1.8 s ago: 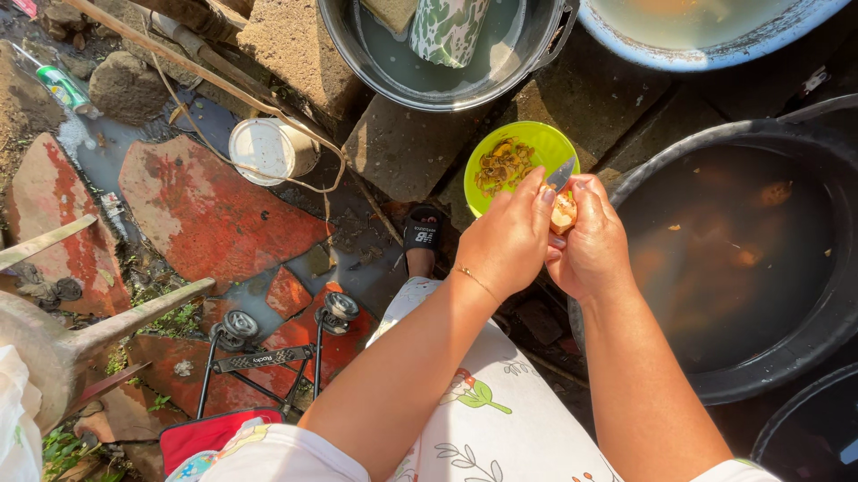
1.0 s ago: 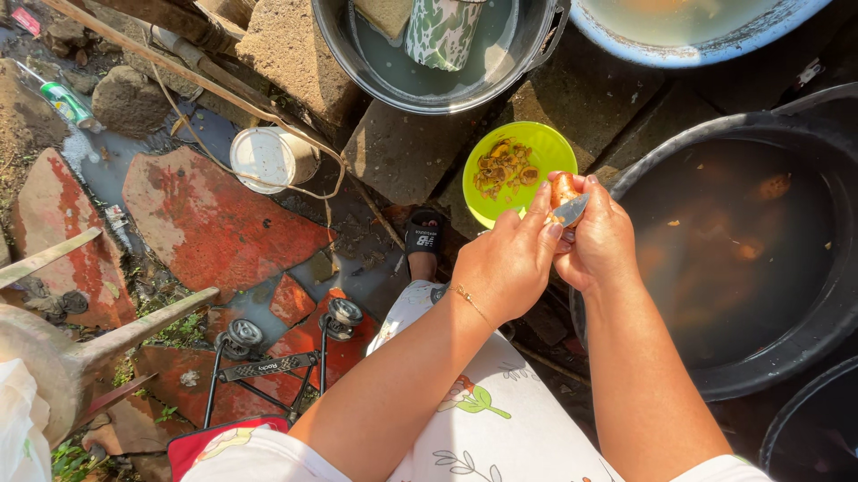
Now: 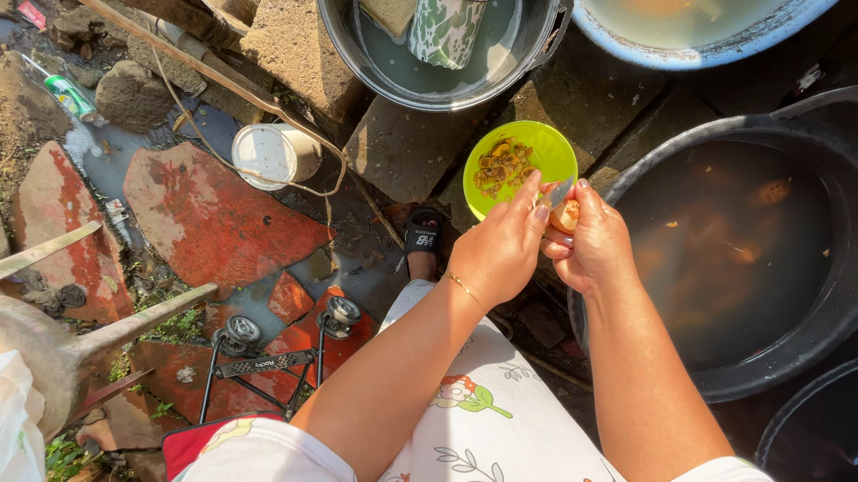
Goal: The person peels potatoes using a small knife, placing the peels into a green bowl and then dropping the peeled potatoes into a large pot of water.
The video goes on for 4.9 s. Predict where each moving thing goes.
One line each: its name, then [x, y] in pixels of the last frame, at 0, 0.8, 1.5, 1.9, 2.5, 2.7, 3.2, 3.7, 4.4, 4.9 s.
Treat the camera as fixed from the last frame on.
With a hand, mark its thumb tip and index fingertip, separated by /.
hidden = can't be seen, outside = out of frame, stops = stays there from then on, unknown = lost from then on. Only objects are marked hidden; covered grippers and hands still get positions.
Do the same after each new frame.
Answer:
small paring knife: [558, 194] [528, 160] [587, 197] [565, 139] [577, 203] [569, 199] [566, 196] [562, 183] [551, 170] [558, 197]
partly peeled potato: [567, 214] [559, 219] [577, 208] [574, 208] [568, 192] [564, 189] [568, 187] [559, 193] [549, 203] [552, 192]
left hand: [541, 213]/[536, 179] [521, 170]/[520, 170] [568, 214]/[568, 180] [547, 153]/[542, 143] [564, 221]/[555, 178] [559, 222]/[548, 175] [557, 218]/[547, 176] [552, 199]/[544, 175] [542, 186]/[541, 169] [547, 217]/[539, 172]
right hand: [583, 182]/[557, 193] [573, 187]/[547, 200] [577, 183]/[575, 196] [606, 180]/[584, 193] [597, 176]/[563, 177] [590, 176]/[559, 176] [590, 176]/[561, 172] [578, 182]/[551, 175] [564, 189]/[540, 177] [570, 185]/[560, 183]

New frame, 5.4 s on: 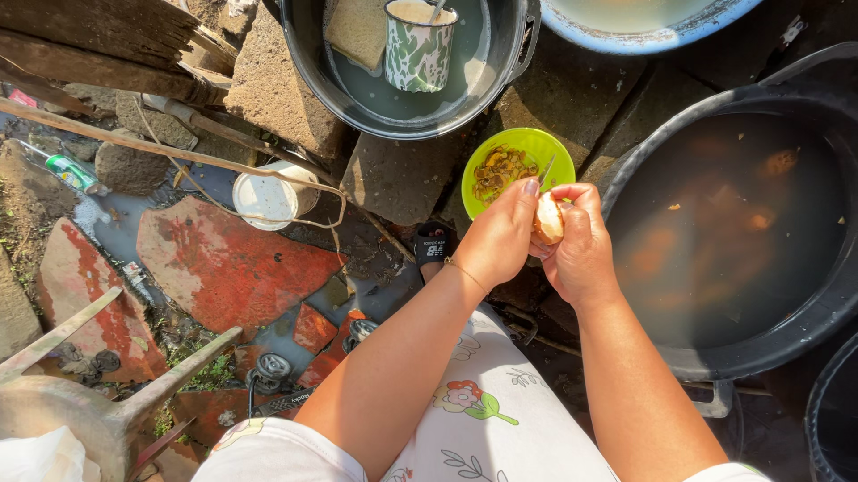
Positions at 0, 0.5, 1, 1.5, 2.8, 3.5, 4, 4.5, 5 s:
small paring knife: [546, 173] [551, 181] [560, 181] [560, 212] [558, 187] [548, 184] [539, 184] [538, 176] [554, 217]
partly peeled potato: [550, 218] [551, 222] [557, 223] [554, 198] [548, 204] [544, 227] [539, 229] [540, 227] [546, 202]
left hand: [534, 184]/[542, 181] [539, 195]/[545, 192] [550, 199]/[537, 197] [549, 235]/[537, 195] [551, 204]/[537, 196] [540, 202]/[536, 186] [527, 197]/[530, 197] [527, 193]/[529, 192] [546, 239]/[529, 198]
right hand: [565, 204]/[557, 196] [567, 201]/[561, 200] [570, 195]/[559, 198] [576, 176]/[551, 181] [565, 187]/[551, 195] [559, 194]/[540, 201] [560, 191]/[537, 204] [564, 186]/[536, 199] [570, 177]/[534, 186]

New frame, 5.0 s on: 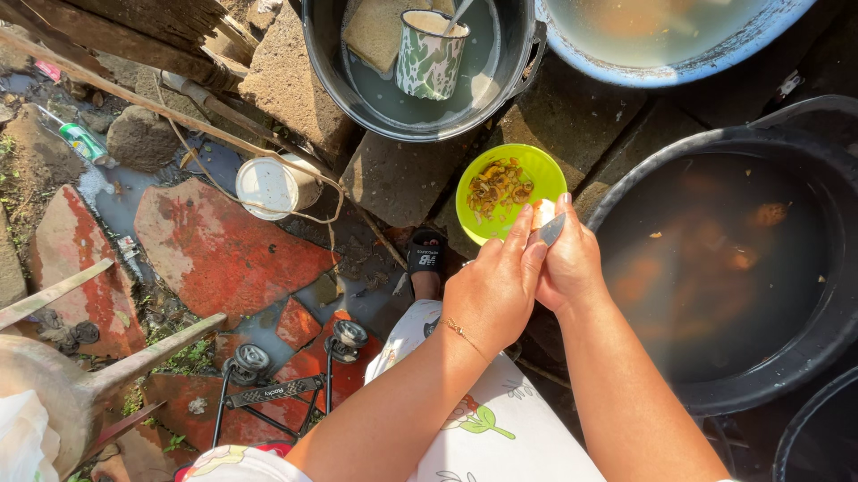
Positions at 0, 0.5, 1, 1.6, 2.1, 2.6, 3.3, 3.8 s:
small paring knife: [550, 232] [534, 192] [547, 208] [557, 227] [551, 217] [539, 211] [552, 215] [547, 212]
left hand: [539, 251]/[527, 211] [528, 210]/[524, 201] [540, 230]/[533, 206] [548, 251]/[536, 205] [539, 236]/[529, 204] [527, 223]/[521, 195] [535, 232]/[528, 201] [533, 225]/[532, 204]
right hand: [570, 195]/[534, 200] [551, 207]/[534, 208] [562, 202]/[541, 205] [579, 187]/[548, 195] [572, 194]/[541, 200] [567, 200]/[540, 204] [570, 202]/[554, 208] [575, 209]/[559, 212]

